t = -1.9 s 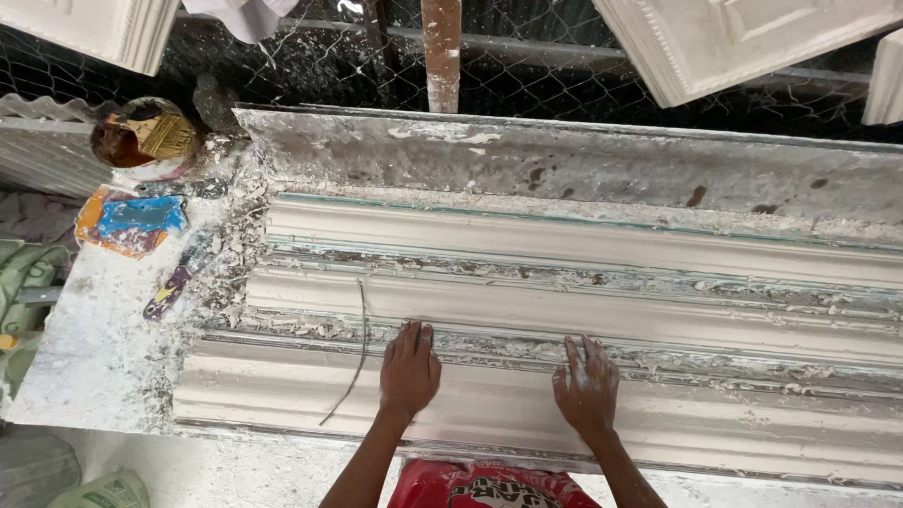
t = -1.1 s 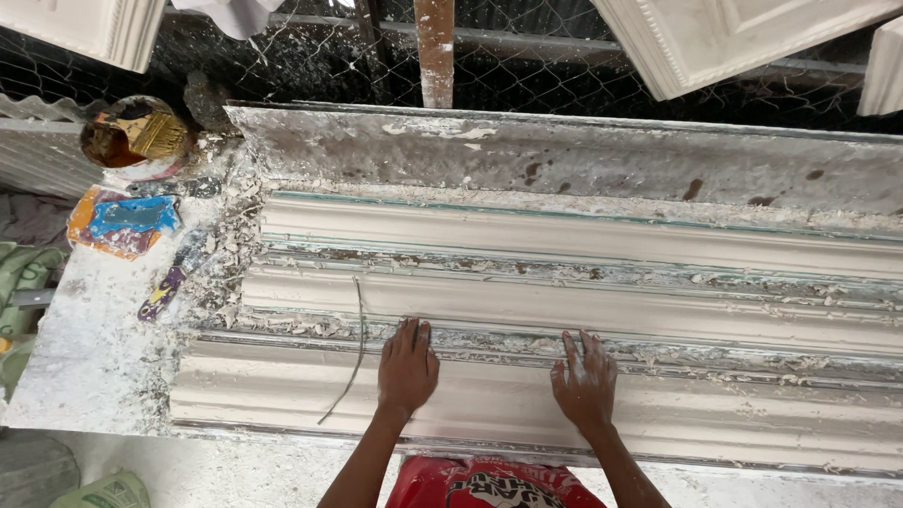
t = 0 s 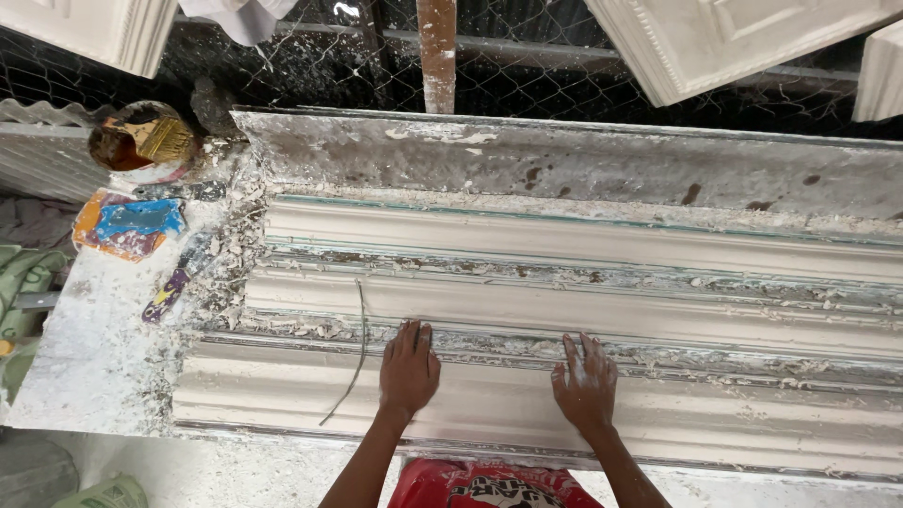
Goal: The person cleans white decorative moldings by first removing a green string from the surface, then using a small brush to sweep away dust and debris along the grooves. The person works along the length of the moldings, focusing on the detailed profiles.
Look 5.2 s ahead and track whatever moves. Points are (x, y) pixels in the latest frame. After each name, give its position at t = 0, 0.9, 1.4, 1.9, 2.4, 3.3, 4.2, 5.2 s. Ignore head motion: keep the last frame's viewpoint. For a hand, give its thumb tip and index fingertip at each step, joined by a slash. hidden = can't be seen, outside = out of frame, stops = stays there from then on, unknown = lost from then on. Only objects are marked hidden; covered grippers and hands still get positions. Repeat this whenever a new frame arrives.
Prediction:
green string: (363, 356) (479, 346) (488, 354) (484, 371) (469, 375) (541, 374) (468, 364) (468, 368)
left hand: (431, 353)/(426, 325) (472, 355)/(477, 355) (483, 372)/(475, 372) (480, 377)/(474, 380) (458, 353)/(464, 348) (377, 298)/(369, 283) (458, 350)/(457, 345) (447, 347)/(456, 328)
right hand: (558, 364)/(568, 333) (493, 369)/(487, 351) (486, 363)/(494, 365) (483, 360)/(478, 351) (471, 353)/(469, 352) (556, 344)/(551, 347) (473, 353)/(479, 353) (487, 351)/(486, 356)

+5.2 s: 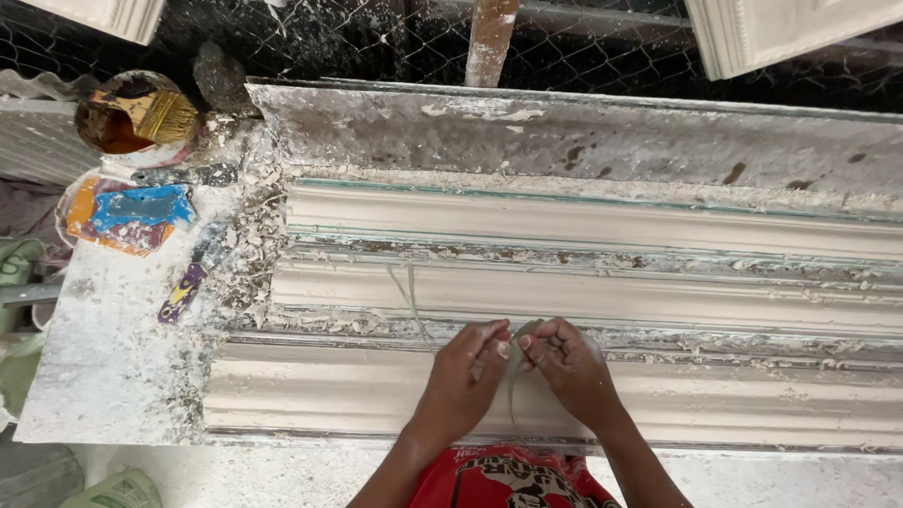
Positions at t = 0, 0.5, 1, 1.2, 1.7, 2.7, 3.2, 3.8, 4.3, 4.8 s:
green string: (515, 361) (514, 358) (607, 395) (754, 439) (537, 331) (527, 350) (516, 361) (538, 311) (569, 364) (601, 378)
left hand: (495, 341)/(500, 320) (509, 343)/(508, 332) (425, 298)/(429, 294) (393, 283)/(389, 279) (539, 397)/(537, 387) (512, 358)/(512, 359) (484, 353)/(488, 346) (518, 359)/(518, 351) (582, 418)/(589, 411) (601, 374)/(602, 378)
right hand: (529, 342)/(526, 346) (518, 345)/(519, 343) (725, 407)/(687, 403) (826, 409)/(820, 411) (547, 310)/(535, 317) (530, 328)/(512, 329) (546, 343)/(526, 330) (528, 331)/(509, 326) (566, 387)/(550, 385) (592, 369)/(597, 364)

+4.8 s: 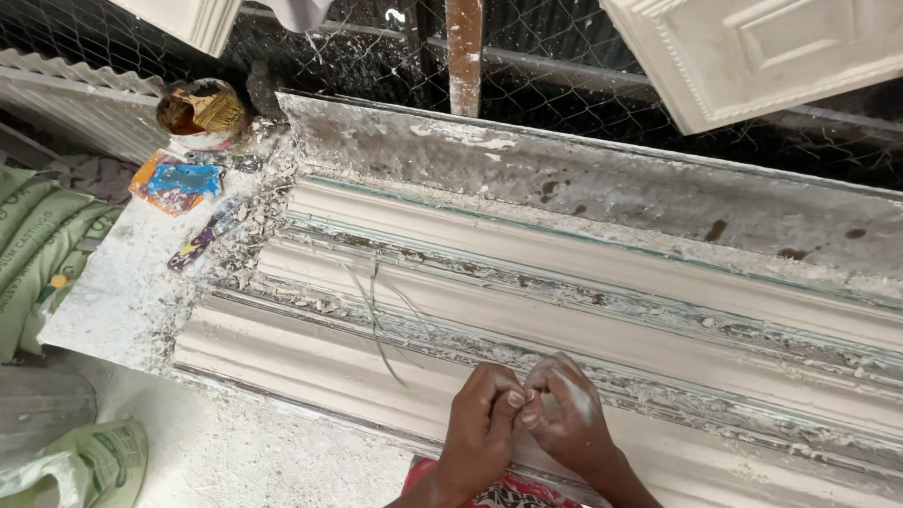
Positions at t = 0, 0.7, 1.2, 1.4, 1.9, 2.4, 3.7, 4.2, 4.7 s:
green string: (525, 399) (532, 366) (522, 364) (522, 371) (529, 376) (531, 367) (553, 389) (545, 406) (498, 380)
left hand: (519, 390)/(520, 395) (522, 370)/(528, 365) (517, 364)/(523, 366) (520, 364)/(522, 369) (532, 382)/(529, 371) (527, 378)/(532, 363) (539, 405)/(555, 402) (522, 406)/(539, 416) (483, 344)/(490, 342)
right hand: (523, 391)/(531, 388) (533, 369)/(546, 363) (525, 368)/(525, 355) (522, 371)/(531, 360) (533, 370)/(538, 362) (547, 374)/(548, 352) (567, 369)/(563, 374) (559, 372)/(560, 378) (527, 408)/(536, 405)

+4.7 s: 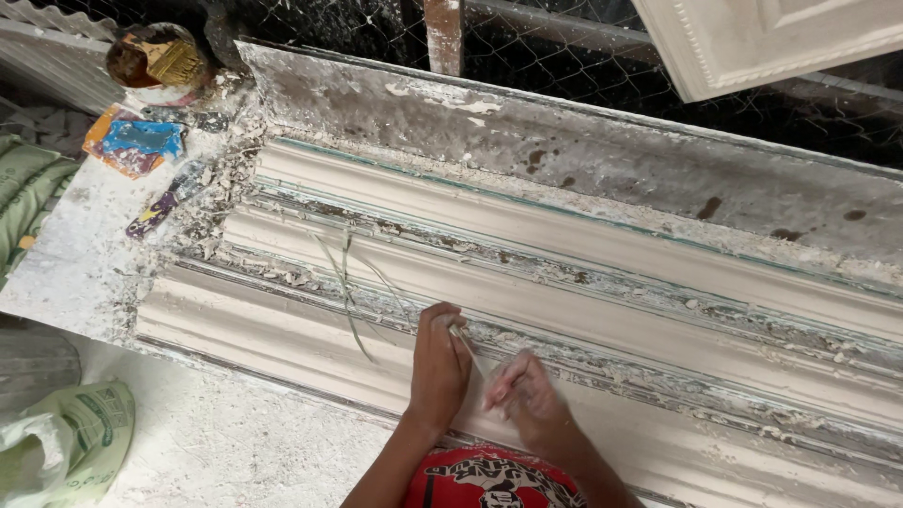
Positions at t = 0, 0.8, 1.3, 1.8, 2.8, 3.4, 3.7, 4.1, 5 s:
green string: (474, 358) (481, 347) (515, 383) (506, 413) (497, 360) (481, 289) (475, 282) stops
thin green string strand: (381, 277) (381, 277) (381, 277) (381, 277) (381, 277) (381, 277) (390, 282) (420, 295) (519, 347)
left hand: (459, 322)/(467, 320) (479, 331)/(470, 327) (512, 410)/(518, 411) (421, 310)/(417, 296) (488, 334)/(480, 337) (469, 300)/(478, 299) (427, 310)/(423, 297) (433, 323)/(436, 311) (504, 368)/(518, 364)
right hand: (502, 386)/(512, 384) (514, 388)/(522, 392) (542, 361)/(546, 362) (552, 401)/(549, 410) (521, 380)/(529, 382) (561, 342)/(549, 333) (564, 358)/(552, 349) (538, 352)/(522, 348) (533, 343)/(516, 349)

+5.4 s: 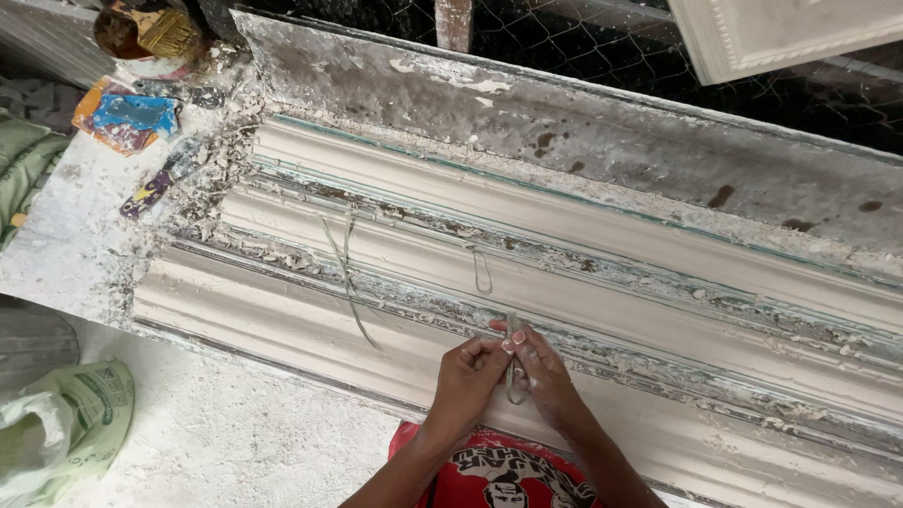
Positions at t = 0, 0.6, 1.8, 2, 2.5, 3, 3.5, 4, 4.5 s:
thin green string strand: (512, 360) (501, 372) (520, 356) (535, 376) (509, 363) (526, 361) (520, 351) (512, 348) (522, 344)
left hand: (508, 350)/(517, 352) (479, 373)/(492, 364) (522, 397)/(522, 391) (529, 414)/(531, 407) (503, 349)/(508, 356) (519, 353)/(521, 353) (510, 358)/(517, 352) (507, 349)/(514, 350) (518, 350)/(520, 347)
right hand: (521, 339)/(496, 331) (509, 375)/(500, 372) (515, 375)/(510, 381) (524, 404)/(517, 403) (515, 356)/(522, 357) (527, 364)/(536, 357) (525, 352)/(523, 346) (516, 354)/(518, 346) (530, 344)/(526, 344)

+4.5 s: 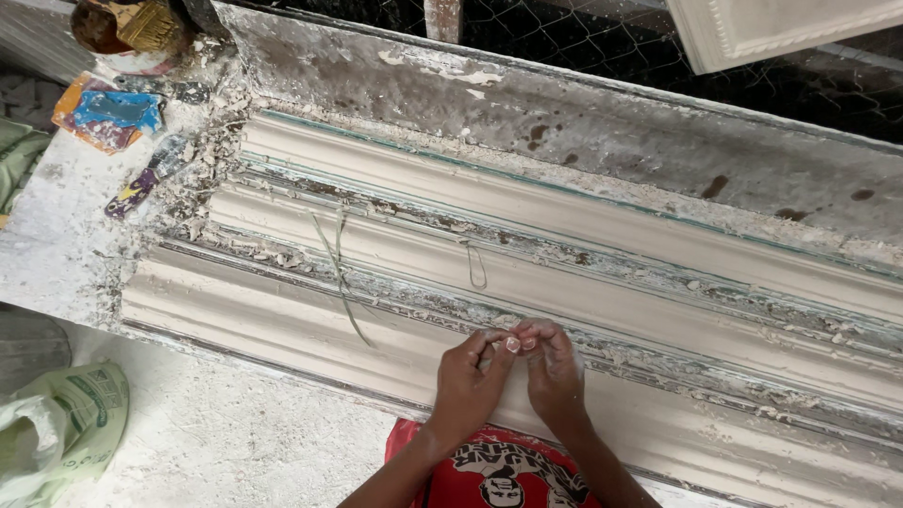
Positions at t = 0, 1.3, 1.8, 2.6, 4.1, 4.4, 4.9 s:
thin green string strand: (518, 340) (509, 367) (506, 359) (505, 367) (479, 331) (477, 278) (477, 277)
left hand: (514, 345)/(516, 342) (502, 365)/(505, 385) (499, 369)/(515, 372) (496, 397)/(502, 406) (461, 322)/(457, 324) (464, 294)/(470, 299) (362, 267)/(342, 262)
right hand: (526, 338)/(522, 338) (533, 355)/(531, 367) (533, 331)/(529, 333) (519, 330)/(519, 335) (515, 310)/(509, 318) (523, 294)/(530, 283) (514, 330)/(508, 322)

